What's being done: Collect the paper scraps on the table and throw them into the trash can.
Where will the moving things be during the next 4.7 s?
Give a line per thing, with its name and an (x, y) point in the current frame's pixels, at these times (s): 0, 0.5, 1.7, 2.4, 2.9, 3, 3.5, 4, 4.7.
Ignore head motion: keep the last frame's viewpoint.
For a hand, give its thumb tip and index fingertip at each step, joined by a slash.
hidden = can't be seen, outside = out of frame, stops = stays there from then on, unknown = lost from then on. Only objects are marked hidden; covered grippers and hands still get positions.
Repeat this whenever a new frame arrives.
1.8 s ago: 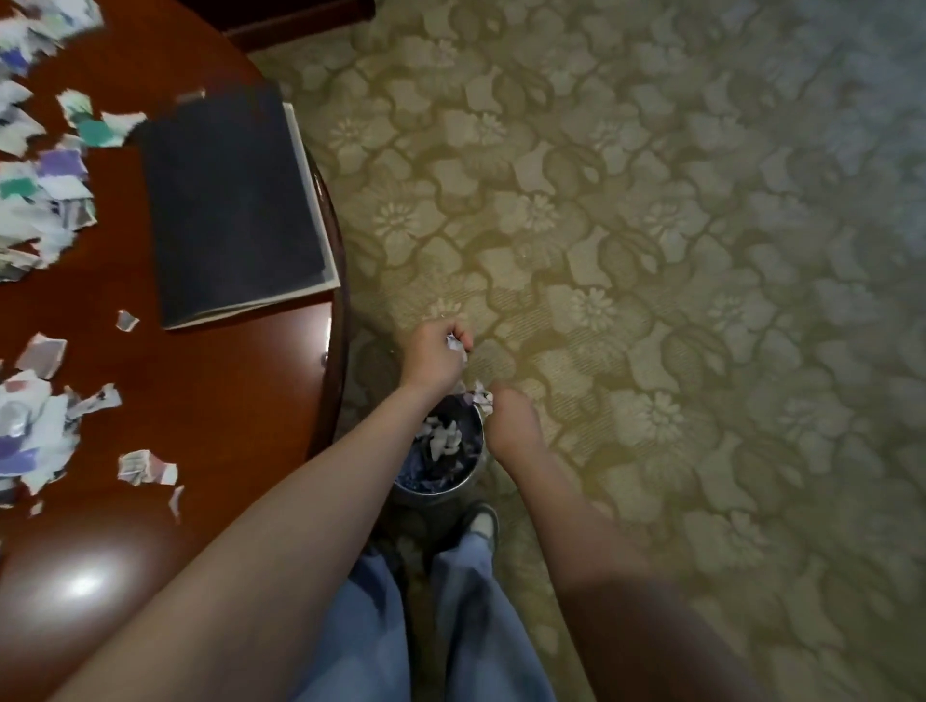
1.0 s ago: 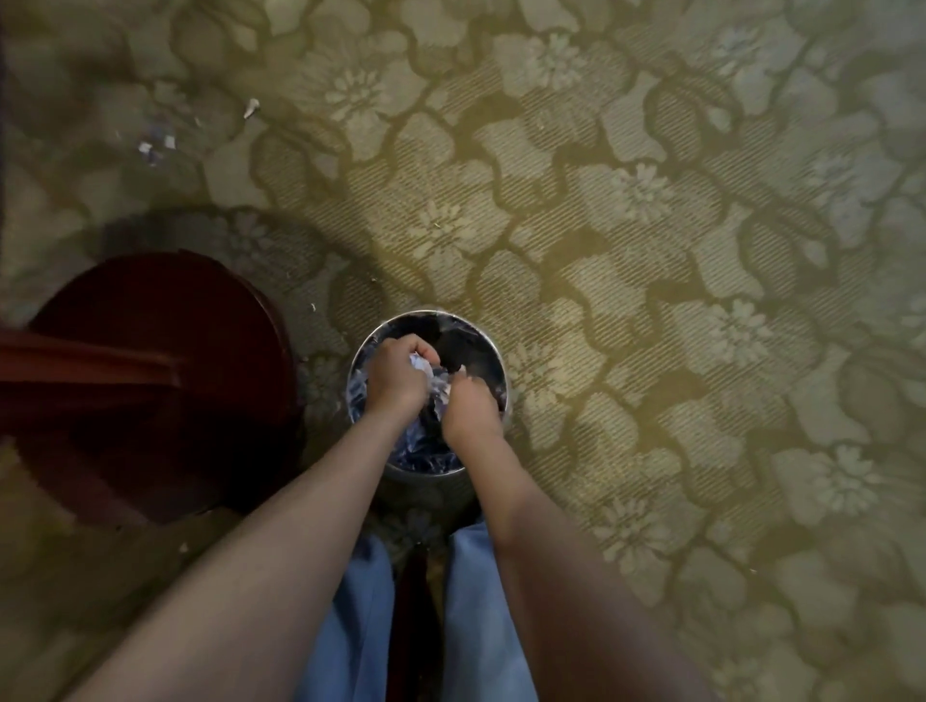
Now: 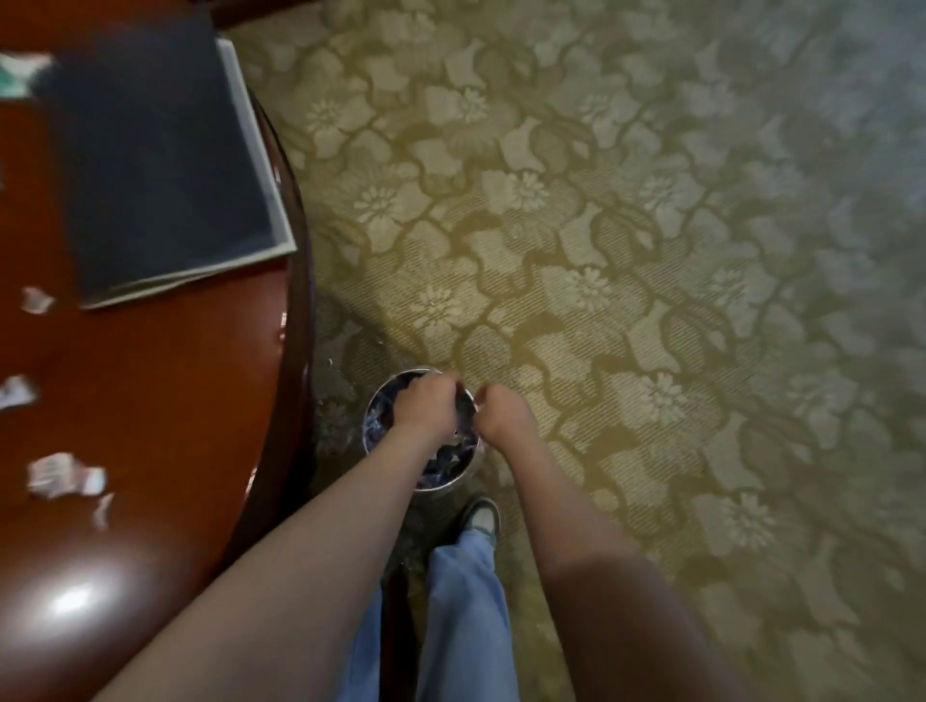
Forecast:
handful of paper scraps: outside outside outside outside outside outside outside (50, 349) (23, 361)
left hand: (446, 401)/(457, 386) (401, 373)/(437, 334) outside outside outside outside outside (8, 499)/outside outside
right hand: (483, 414)/(479, 404) (508, 385)/(491, 366) outside outside outside outside outside (15, 374)/outside outside

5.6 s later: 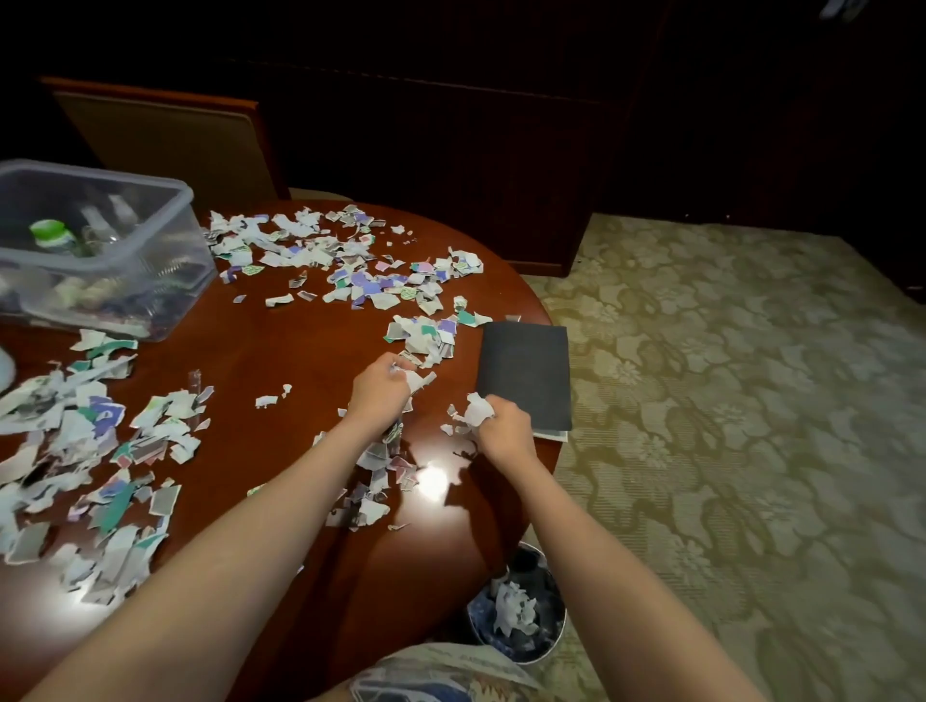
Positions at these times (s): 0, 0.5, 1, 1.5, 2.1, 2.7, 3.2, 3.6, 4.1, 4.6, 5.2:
handful of paper scraps: (476, 412) (563, 429) (634, 480) (623, 555) (582, 598) (550, 603) (538, 603) (539, 603) (533, 596) hidden hidden
handful of paper scraps: (407, 381) (494, 398) (596, 445) (607, 506) (568, 547) (525, 562) (519, 553) (523, 561) (528, 578) hidden hidden
left hand: (394, 374)/(411, 365) (491, 389)/(501, 382) (599, 437)/(603, 433) (605, 500)/(609, 498) (554, 535)/(563, 534) (514, 554)/(515, 551) (509, 549)/(509, 543) (515, 558)/(511, 555) (520, 567)/(516, 561) (541, 562)/(543, 548) (593, 518)/(598, 506)
right hand: (486, 423)/(476, 422) (556, 429)/(540, 432) (633, 486)/(610, 480) (616, 557)/(600, 568) (585, 617)/(570, 610) (551, 619)/(543, 613) (534, 611)/(544, 603) (535, 613)/(547, 595) (539, 603)/(548, 585) (570, 599)/(566, 586) (619, 560)/(611, 541)

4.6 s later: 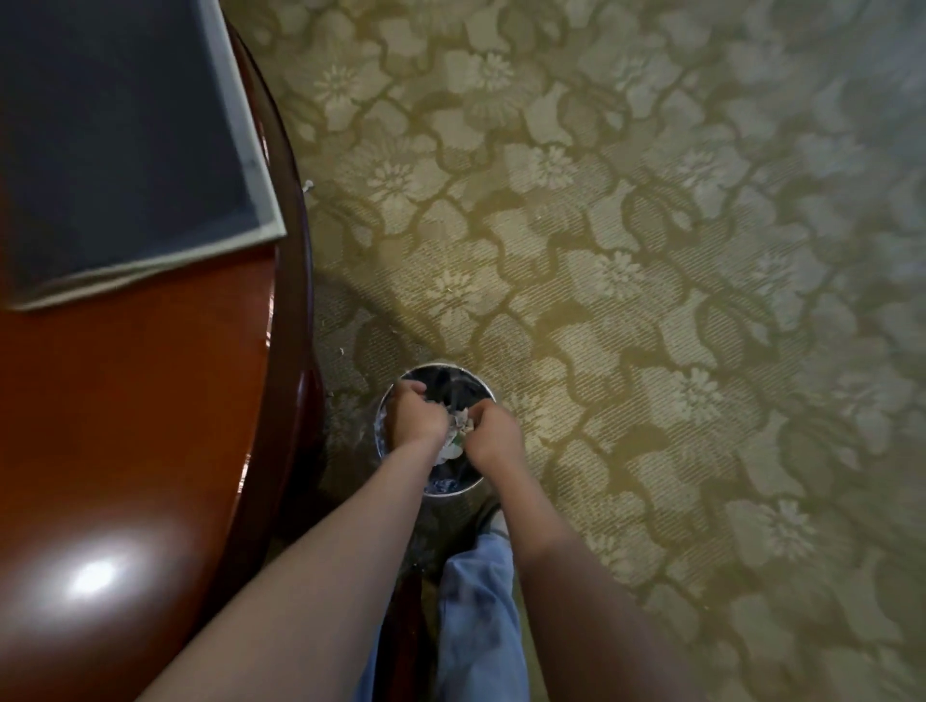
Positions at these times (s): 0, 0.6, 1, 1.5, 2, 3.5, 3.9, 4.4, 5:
left hand: (424, 410)/(423, 388) (424, 359)/(435, 325) (212, 376)/(249, 322) outside outside outside outside outside outside
right hand: (478, 434)/(470, 415) (498, 399)/(483, 364) (394, 341)/(374, 307) outside outside outside outside outside outside

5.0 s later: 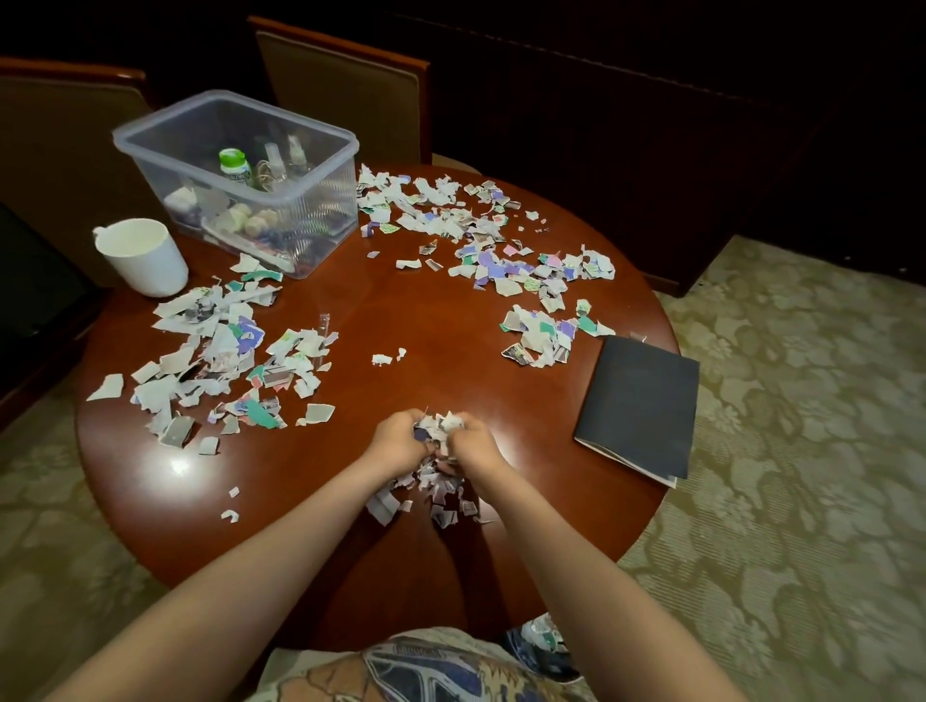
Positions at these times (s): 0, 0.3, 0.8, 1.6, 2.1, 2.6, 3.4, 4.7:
bunch of colorful paper scraps: (438, 431) (451, 437) (465, 429) (442, 452) (466, 461) (480, 450) (482, 427) (538, 428)
left hand: (430, 444)/(435, 431) (438, 433)/(447, 422) (471, 426)/(471, 417) (441, 532)/(414, 415) (483, 476)/(466, 426) (466, 451)/(456, 443) (470, 413)/(483, 417) (512, 397)/(521, 421)
right hand: (455, 444)/(437, 432) (461, 413)/(440, 425) (452, 422)/(438, 424) (496, 388)/(498, 400) (470, 432)/(472, 437) (495, 433)/(491, 435) (502, 408)/(494, 405) (559, 414)/(549, 408)

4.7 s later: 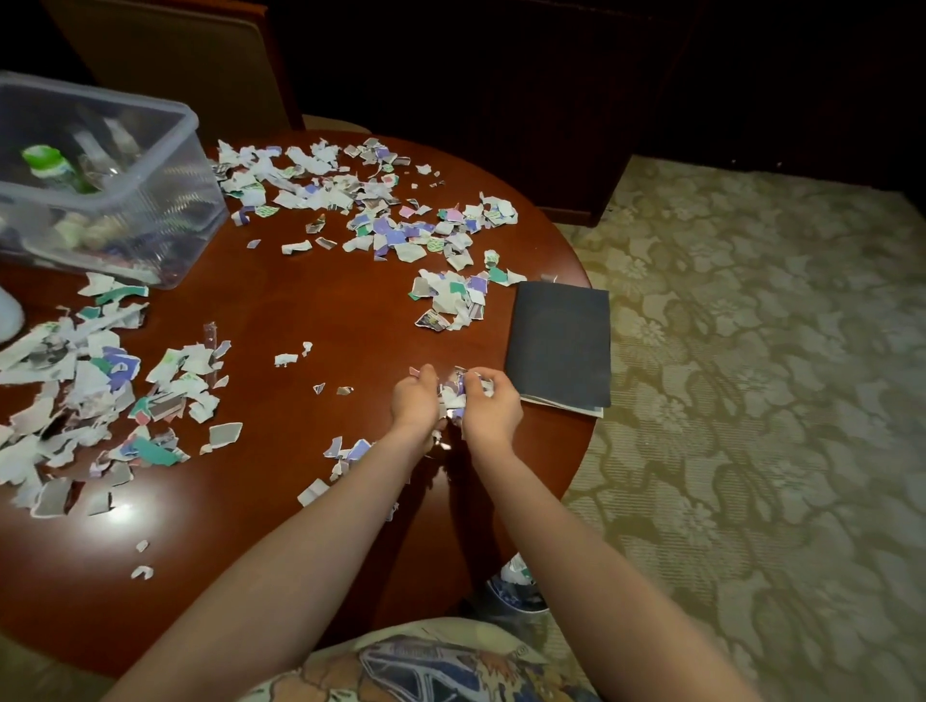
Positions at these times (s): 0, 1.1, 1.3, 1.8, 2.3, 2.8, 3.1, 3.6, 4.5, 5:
bunch of colorful paper scraps: (454, 395) (623, 497) (615, 506) (566, 551) (532, 549) (526, 554) (525, 563) stops
left hand: (427, 368)/(440, 390) (631, 458)/(620, 483) (619, 470)/(611, 495) (568, 520)/(567, 539) (535, 522)/(523, 532) (533, 528)/(518, 533) (543, 522)/(532, 524) (596, 516)/(589, 524) (498, 444)/(513, 440) (297, 509)/(296, 471)
right hand: (475, 375)/(465, 370) (661, 487)/(651, 485) (649, 500)/(640, 499) (598, 545)/(589, 544) (556, 552)/(551, 549) (549, 552)/(558, 550) (574, 555)/(573, 549) (637, 546)/(623, 538) (560, 458)/(540, 447) (452, 457)/(431, 403)

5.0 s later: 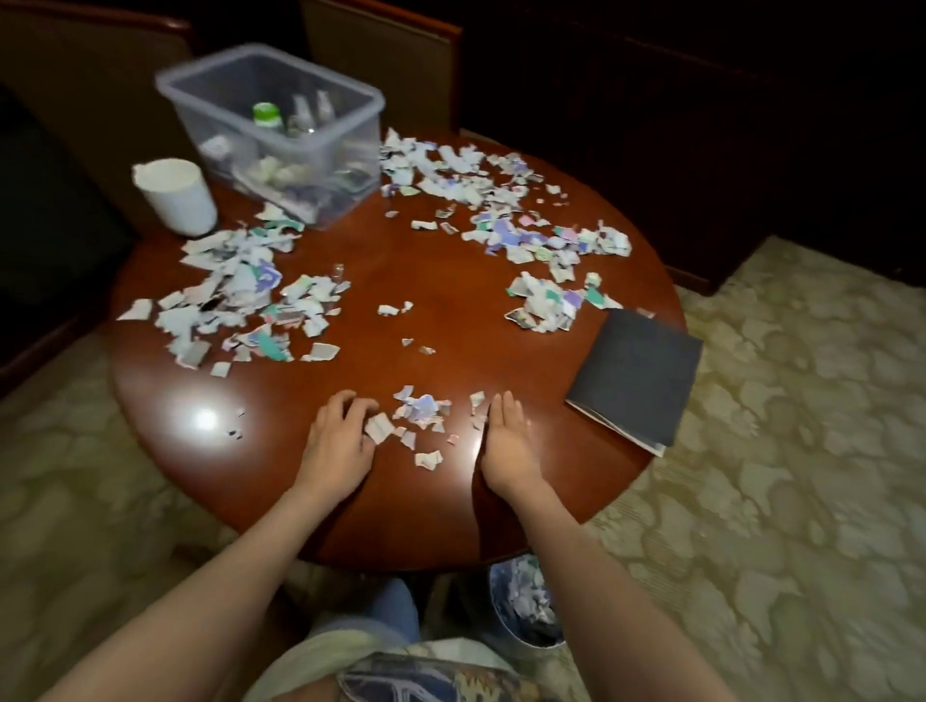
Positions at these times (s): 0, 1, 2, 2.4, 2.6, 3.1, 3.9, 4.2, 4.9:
handful of paper scraps: (200, 311) (200, 311) (215, 311) (263, 310) (282, 306) (357, 310) (401, 342) (409, 346) (456, 387)
handful of paper scraps: (307, 304) (307, 304) (318, 310) (319, 319) (330, 327) (395, 329) (471, 355) (489, 361) (496, 385)
left hand: (365, 429)/(374, 399) (269, 332)/(247, 299) (210, 313)/(187, 294) (271, 321)/(261, 301) (289, 329)/(284, 306) (380, 359)/(372, 315) (408, 345)/(406, 349) (422, 352)/(416, 346) (444, 421)/(446, 396)
right hand: (506, 438)/(503, 385) (382, 340)/(382, 301) (299, 310)/(313, 289) (282, 329)/(299, 300) (314, 323)/(326, 332) (393, 314)/(395, 334) (481, 330)/(477, 353) (503, 338)/(496, 360) (507, 356)/(499, 382)

